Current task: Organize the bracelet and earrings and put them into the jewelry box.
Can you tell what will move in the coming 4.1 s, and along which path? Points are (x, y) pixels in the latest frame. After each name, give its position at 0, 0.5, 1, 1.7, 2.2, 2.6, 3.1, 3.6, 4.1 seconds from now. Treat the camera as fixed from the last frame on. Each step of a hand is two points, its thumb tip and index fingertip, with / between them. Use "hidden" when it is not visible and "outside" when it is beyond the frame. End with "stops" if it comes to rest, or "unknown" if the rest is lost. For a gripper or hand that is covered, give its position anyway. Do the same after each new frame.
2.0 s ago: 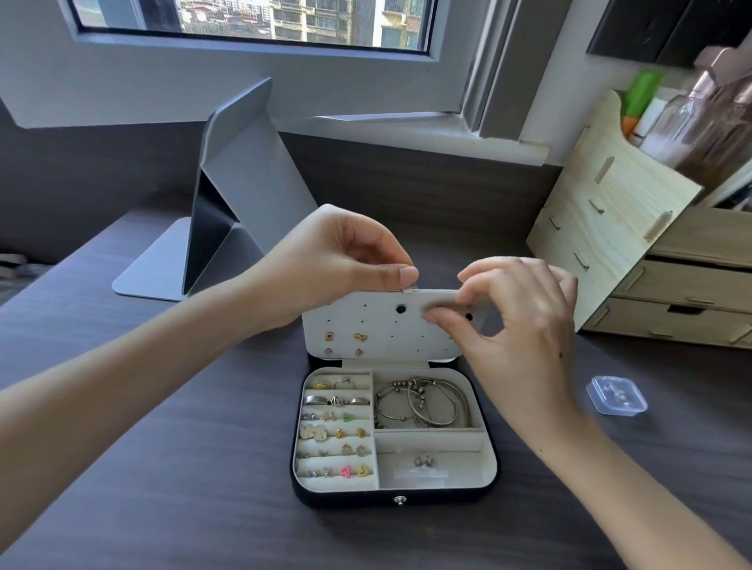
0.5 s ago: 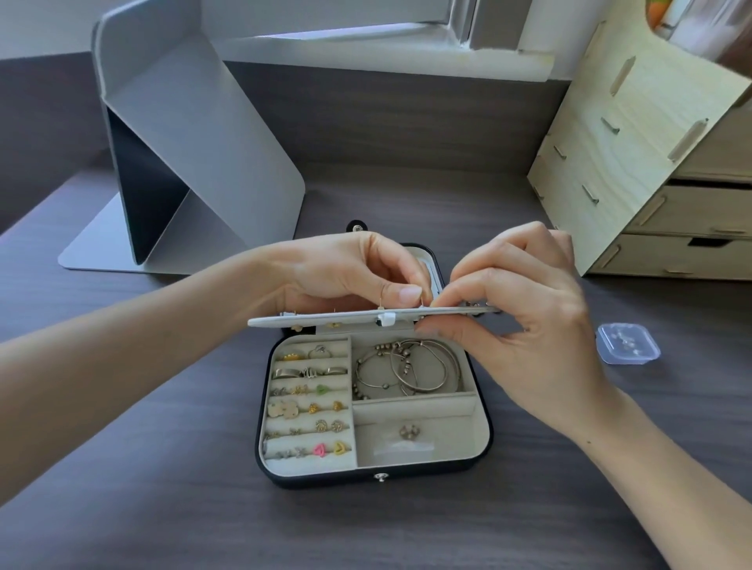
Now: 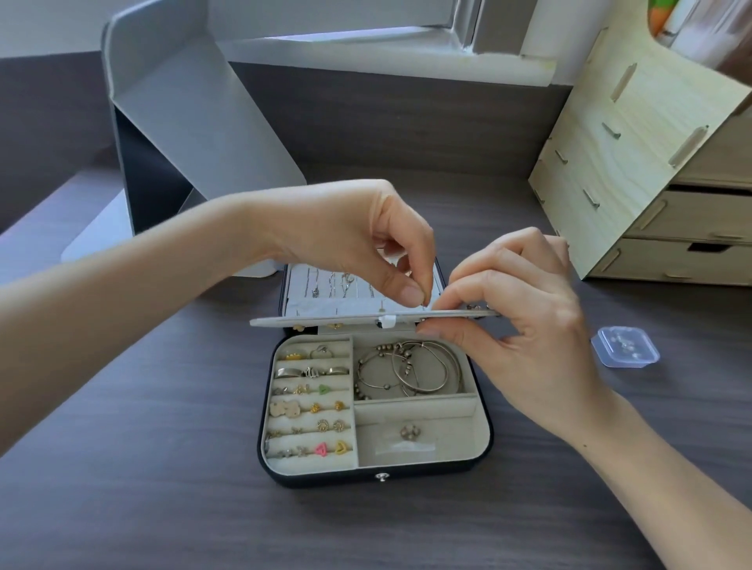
white perforated earring panel: (374, 319) (375, 316) (374, 318) (371, 270) (369, 267) (365, 271) (358, 275) (353, 278) (358, 271)
silver drop earring: hidden hidden hidden (553, 332) (544, 330) (457, 213) (382, 209) (371, 218) (391, 253)
left hand: (432, 314)/(437, 302) (436, 304)/(436, 296) (431, 309)/(434, 314) (375, 224)/(372, 222) (367, 214)/(376, 190) (389, 209)/(400, 209) (378, 207)/(381, 206) (377, 224)/(386, 210) (340, 195)/(357, 191)
right hand: (415, 306)/(432, 301) (414, 304)/(434, 302) (412, 308)/(432, 303) (522, 243)/(508, 247) (538, 312)/(537, 318) (462, 210)/(443, 208) (399, 219)/(391, 205) (371, 235)/(362, 261) (395, 251)/(391, 259)

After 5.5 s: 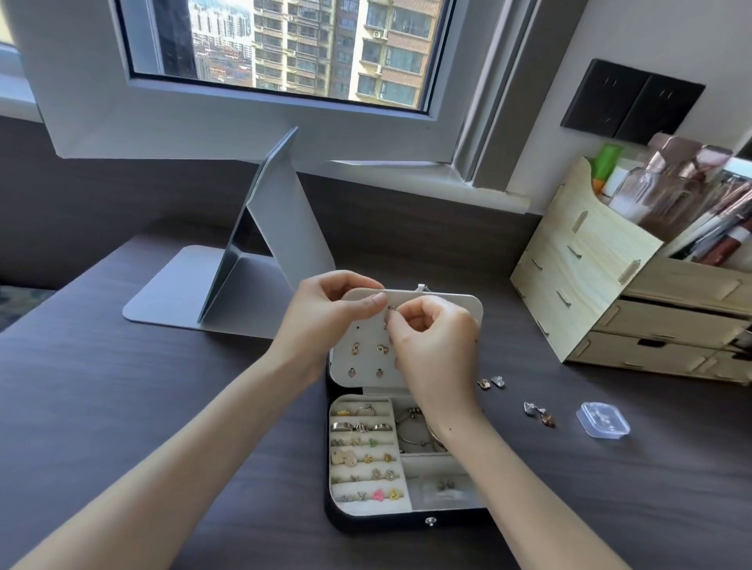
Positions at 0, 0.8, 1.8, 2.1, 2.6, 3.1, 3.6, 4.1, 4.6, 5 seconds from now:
silver drop earring: (542, 411) hidden (538, 374) (457, 341) (400, 317) (394, 330) (395, 332) (366, 314) (356, 312) (369, 323)
left hand: (387, 297)/(386, 294) (388, 302)/(384, 298) (382, 304)/(373, 288) (389, 309)/(386, 282) (398, 306)/(398, 319) (394, 313)/(389, 324) (385, 327)/(387, 330) (347, 304)/(351, 280) (348, 305)/(351, 288) (374, 306)/(369, 291)
right hand: (393, 305)/(391, 326) (420, 309)/(419, 325) (543, 383)/(540, 386) (456, 346)/(446, 342) (399, 316)/(390, 308) (389, 316)/(385, 322) (395, 314)/(393, 325) (371, 303)/(366, 318) (368, 305)/(365, 320) (365, 302)/(370, 319)

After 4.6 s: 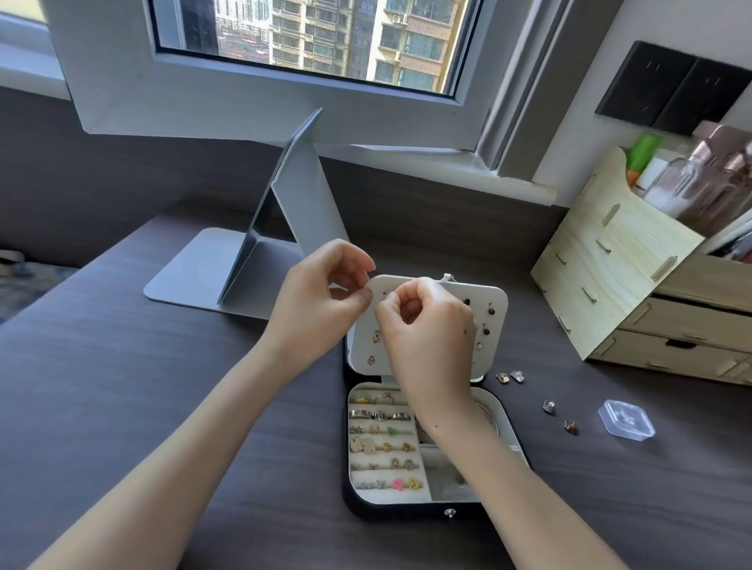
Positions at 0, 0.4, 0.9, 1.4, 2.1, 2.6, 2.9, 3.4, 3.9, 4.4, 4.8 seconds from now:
white perforated earring panel: (423, 329) (426, 331) (430, 330) (434, 329) (435, 333) (439, 336) (436, 340) (432, 335) (430, 334) (433, 343) (426, 380)
silver drop earring: (382, 299) (398, 311) (402, 324) (402, 324) (402, 324) (402, 324) (402, 324) (402, 324) (402, 324) (402, 324) hidden
white rectangular stud earring: (549, 407) (549, 407) (541, 404) (469, 322) (402, 300) (406, 316) (400, 329) (450, 352) (437, 337) (443, 341) (454, 390)
left hand: (370, 292)/(374, 274) (398, 293)/(392, 279) (390, 285)/(399, 280) (414, 316)/(407, 312) (402, 306)/(398, 304) (406, 308)/(406, 314) (406, 323)/(401, 337) (398, 307)/(399, 323) (393, 299)/(385, 312) (388, 306)/(393, 312) (436, 361)/(434, 364)
right hand: (390, 293)/(388, 307) (388, 290)/(392, 307) (534, 401)/(539, 398) (468, 317)/(457, 305) (409, 294)/(399, 302) (404, 315)/(400, 308) (395, 336)/(404, 339) (455, 342)/(460, 346) (441, 329)/(445, 334) (441, 332)/(465, 302) (457, 359)/(471, 370)

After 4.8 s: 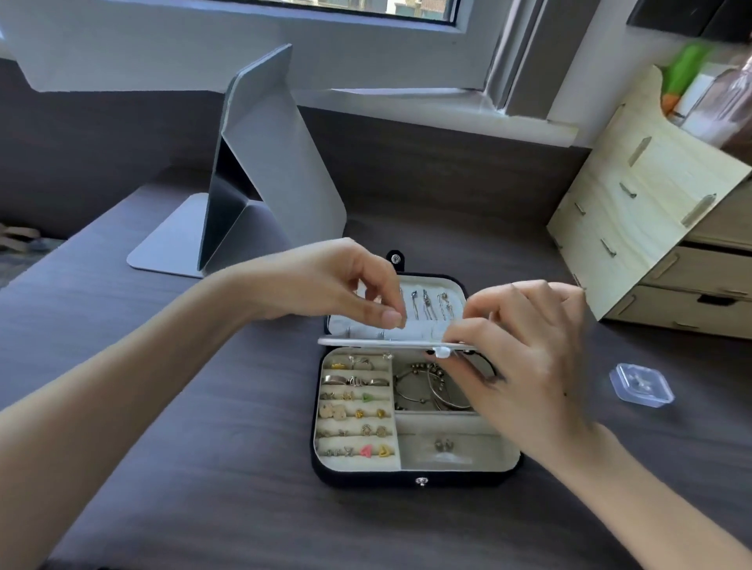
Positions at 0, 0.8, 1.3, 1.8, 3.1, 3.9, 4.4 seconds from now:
white perforated earring panel: (405, 344) (410, 348) (412, 346) (412, 345) (414, 292) (413, 297) (411, 303)
white rectangular stud earring: (432, 354) (443, 361) (443, 356) (441, 358) (422, 290) stops
white rectangular stud earring: hidden hidden hidden hidden (524, 340) (434, 263) (425, 265)
left hand: (409, 323)/(408, 326) (424, 342)/(424, 345) (437, 341)/(442, 336) (433, 334)/(434, 334) (409, 262)/(429, 227) (441, 268)/(430, 265) (421, 267)/(420, 276)
right hand: (435, 321)/(452, 333) (443, 315)/(452, 337) (446, 311)/(452, 332) (443, 319)/(452, 335) (527, 346)/(523, 331) (421, 267)/(415, 247) (424, 267)/(417, 248)

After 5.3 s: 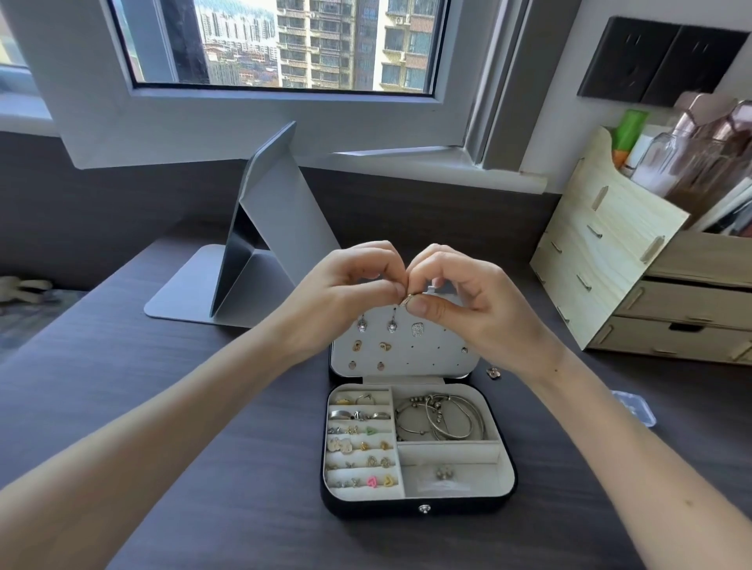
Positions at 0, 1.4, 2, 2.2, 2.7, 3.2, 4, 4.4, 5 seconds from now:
white perforated earring panel: (405, 336) (410, 336) (416, 368) (416, 368) (416, 368) (415, 369) (414, 371) (415, 372) (417, 356)
white rectangular stud earring: (407, 299) (443, 329) (451, 377) (450, 378) (451, 377) (450, 378) (448, 382) (448, 382) (446, 359)
left hand: (411, 293)/(410, 307) (407, 289)/(404, 296) (438, 345)/(444, 351) (446, 361)/(452, 367) (451, 359)/(458, 366) (453, 364)/(459, 366) (455, 369)/(460, 364) (456, 361)/(456, 360) (465, 292)/(450, 311)
right hand: (398, 305)/(404, 297) (440, 326)/(468, 292) (451, 359)/(478, 358) (452, 357)/(478, 356) (451, 354)/(476, 355) (450, 357)/(477, 356) (451, 356)/(478, 358) (452, 355)/(477, 360) (445, 344)/(475, 332)

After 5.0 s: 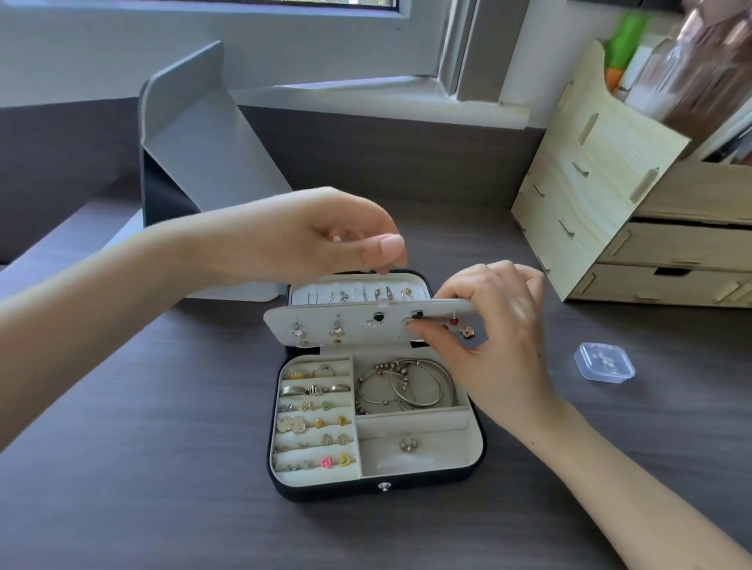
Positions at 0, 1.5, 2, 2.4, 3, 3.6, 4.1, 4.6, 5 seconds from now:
white perforated earring panel: (374, 323) (371, 289) (368, 292) (365, 296) (366, 299) (359, 298) stops
small clear plastic case: (604, 362) (433, 454) (442, 442) stops
white rectangular stud earring: (410, 323) (391, 290) stops
brown and gold stud earring: hidden (474, 346) (464, 321) (376, 285) (360, 293) (371, 317) (366, 318) (364, 317) (366, 311)
left hand: (421, 246)/(409, 269) (340, 266)/(354, 233) (347, 266)/(365, 251) (376, 274)/(372, 278) (364, 293)/(366, 295) (340, 276)/(340, 282) (322, 238)/(331, 248) stops
right hand: (406, 308)/(439, 292) (458, 462)/(429, 436) (463, 319)/(466, 322) (374, 286)/(384, 286) (356, 295)/(359, 288) (375, 307)/(386, 309) (372, 303)/(381, 308) (365, 301)/(377, 305) (365, 292)/(404, 265)

